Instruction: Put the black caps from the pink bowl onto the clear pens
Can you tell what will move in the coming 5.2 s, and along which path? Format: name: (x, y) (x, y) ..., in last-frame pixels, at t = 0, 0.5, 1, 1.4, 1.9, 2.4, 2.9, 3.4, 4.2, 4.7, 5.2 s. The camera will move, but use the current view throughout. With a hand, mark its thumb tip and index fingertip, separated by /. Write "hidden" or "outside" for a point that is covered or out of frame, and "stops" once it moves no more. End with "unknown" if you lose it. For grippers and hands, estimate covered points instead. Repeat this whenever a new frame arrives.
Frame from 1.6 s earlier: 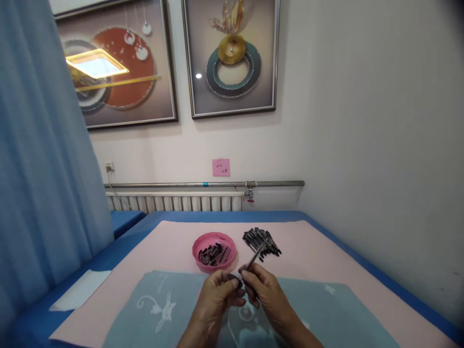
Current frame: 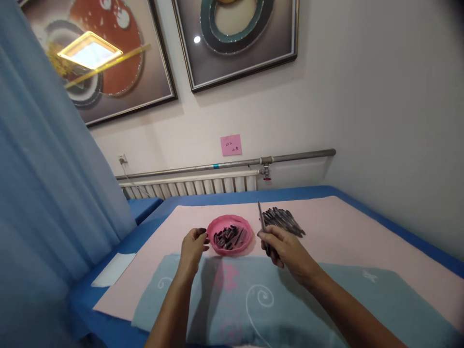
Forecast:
clear pen: (262, 224) (253, 213) (246, 222) (237, 234) (239, 237) (240, 237) (251, 227) (251, 227) (250, 226) (241, 239) (240, 238)
black rubber pen grip: hidden hidden (220, 219) (223, 217) (225, 222) (231, 228) (248, 216) (248, 216) (247, 215) (235, 230) (234, 229)
left hand: (208, 233)/(209, 231) (220, 228)/(224, 231) (225, 222)/(223, 222) (224, 219)/(223, 218) (228, 222)/(227, 222) (233, 229)/(233, 230) (220, 227)/(221, 227) (223, 230)/(227, 230) (226, 226)/(225, 224) (228, 217)/(227, 219) (227, 217)/(227, 218)
right hand: (259, 232)/(266, 240) (249, 216)/(253, 222) (244, 228)/(248, 234) (240, 241)/(243, 247) (244, 243)/(245, 248) (240, 242)/(243, 248) (248, 230)/(251, 236) (248, 230)/(250, 235) (247, 230)/(250, 235) (240, 244)/(244, 248) (241, 243)/(245, 247)

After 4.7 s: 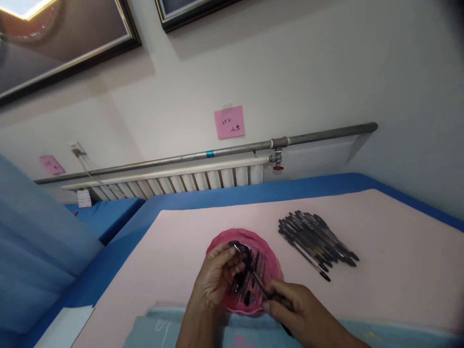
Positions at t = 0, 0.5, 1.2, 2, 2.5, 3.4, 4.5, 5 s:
clear pen: (263, 288) (263, 288) (263, 288) (264, 282) (261, 274) (260, 271) (263, 274) (277, 254)
black rubber pen grip: (250, 269) (249, 268) (249, 268) (250, 262) (243, 256) (242, 254) (244, 254) (275, 234)
silver pen tip: (236, 248) (234, 246) (237, 250) (240, 249) (235, 248) (234, 246) (236, 247) (273, 223)
left hand: (237, 247)/(235, 245) (236, 247)/(234, 245) (239, 250)/(236, 247) (243, 250)/(241, 250) (238, 245)/(235, 247) (237, 245)/(235, 246) (234, 244)/(233, 247) (221, 256)/(225, 256)
right hand: (264, 302)/(274, 311) (265, 300)/(274, 310) (267, 303)/(275, 311) (268, 290)/(269, 295) (269, 291)/(264, 284) (272, 285)/(265, 282) (273, 279)/(268, 284) (276, 269)/(274, 272)

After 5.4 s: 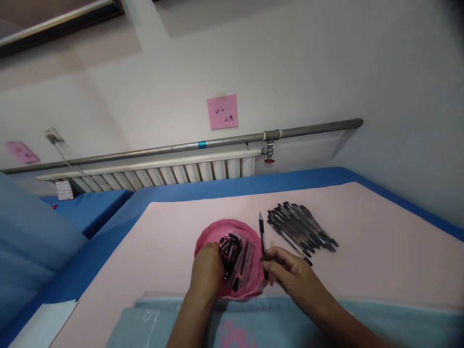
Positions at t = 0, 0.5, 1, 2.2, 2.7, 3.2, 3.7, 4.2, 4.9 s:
clear pen: (263, 246) (262, 249) (253, 259) (284, 232) hidden hidden hidden hidden hidden
thin black ink refill: hidden hidden hidden hidden hidden hidden (235, 244) (243, 253) (229, 231)
black rubber pen grip: (262, 226) (260, 227) (247, 239) hidden hidden hidden hidden hidden hidden
black pen cap: hidden hidden (211, 239) (271, 219) hidden hidden hidden hidden hidden
silver pen tip: (260, 216) (259, 216) (244, 229) hidden hidden hidden hidden hidden hidden
left hand: (217, 255)/(223, 255) (208, 255)/(213, 253) (213, 244)/(215, 237) (226, 240)/(225, 237) (213, 240)/(214, 241) (222, 262)/(223, 257) (227, 258)/(228, 256) (233, 267)/(234, 260) (242, 244)/(238, 246)
right hand: (263, 260)/(265, 266) (261, 262)/(262, 267) (258, 276)/(260, 282) (296, 243)/(296, 251) (286, 248)/(286, 253) (273, 264)/(277, 276) (272, 262)/(275, 273) (273, 263)/(275, 274) (264, 257)/(268, 270)

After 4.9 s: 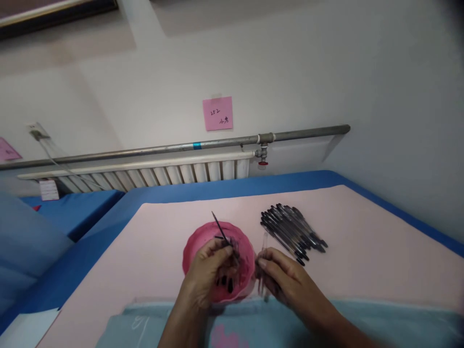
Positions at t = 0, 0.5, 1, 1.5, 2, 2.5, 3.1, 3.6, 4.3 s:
clear pen: (263, 263) (243, 269) (244, 269) (243, 273) (246, 273) (264, 256) (264, 254) (263, 255) (243, 278)
thin black ink refill: (223, 233) (213, 231) (217, 231) (218, 232) (223, 236) hidden hidden hidden hidden
left hand: (235, 246)/(231, 248) (224, 238)/(220, 240) (228, 240)/(226, 242) (228, 240)/(227, 242) (234, 245)/(232, 249) (208, 239)/(207, 244) (210, 269)/(218, 268) (214, 267)/(216, 263) (226, 247)/(224, 244)
right hand: (256, 259)/(260, 271) (247, 284)/(250, 296) (252, 283)/(251, 291) (248, 287)/(248, 297) (249, 285)/(248, 294) (259, 257)/(258, 266) (260, 258)/(259, 267) (258, 260)/(259, 270) (244, 290)/(254, 302)

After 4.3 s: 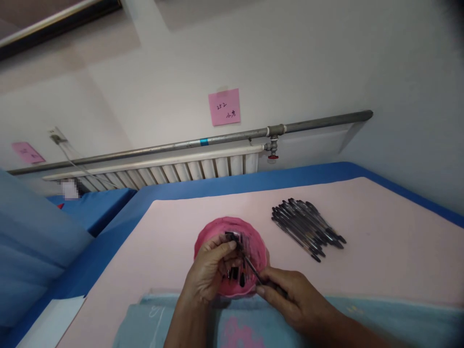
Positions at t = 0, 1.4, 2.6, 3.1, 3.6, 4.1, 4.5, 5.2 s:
clear pen: (256, 274) (271, 269) (269, 271) (259, 281) (263, 277) (265, 283) (263, 279) (266, 282)
black rubber pen grip: (239, 247) (261, 247) (258, 250) (250, 267) (253, 261) stops
silver pen tip: hidden hidden hidden (236, 238) (243, 242) (244, 241) (245, 249) hidden
left hand: (237, 242)/(235, 240) (240, 251)/(241, 254) (231, 258)/(229, 262) (235, 237)/(235, 242) (243, 238)/(242, 243) (240, 235)/(242, 244) (246, 242)/(244, 251) (250, 245)/(250, 254)
right hand: (257, 286)/(268, 298) (263, 267)/(269, 276) (261, 270)/(267, 279) (257, 289)/(263, 298) (258, 283)/(264, 293) (257, 281)/(265, 294) (259, 282)/(268, 295) (258, 279)/(270, 291)

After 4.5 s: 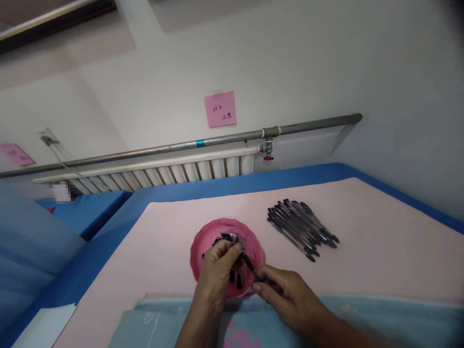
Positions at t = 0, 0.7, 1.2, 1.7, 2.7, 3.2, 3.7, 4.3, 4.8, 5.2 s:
clear pen: (259, 280) (261, 283) (262, 283) (262, 285) (267, 287) (260, 275) (264, 262) (269, 256) stops
black rubber pen grip: (248, 263) (250, 261) (251, 263) (251, 264) (253, 262) (249, 258) (257, 244) (266, 234) stops
silver pen tip: (241, 250) hidden hidden (243, 249) (245, 249) (240, 242) (252, 233) (264, 224) stops
left hand: (242, 243)/(240, 252) (246, 246)/(245, 255) (247, 247)/(243, 254) (249, 251)/(251, 250) (248, 251)/(253, 252) (242, 244)/(245, 243) (220, 233)/(224, 233) (209, 240)/(215, 238) (214, 248)/(224, 246) (213, 246)/(219, 244)
right hand: (255, 283)/(264, 296) (254, 280)/(266, 292) (254, 278)/(265, 294) (255, 280)/(265, 295) (263, 275)/(258, 295) (256, 280)/(261, 286) (261, 269)/(266, 274) (264, 256)/(273, 263) stops

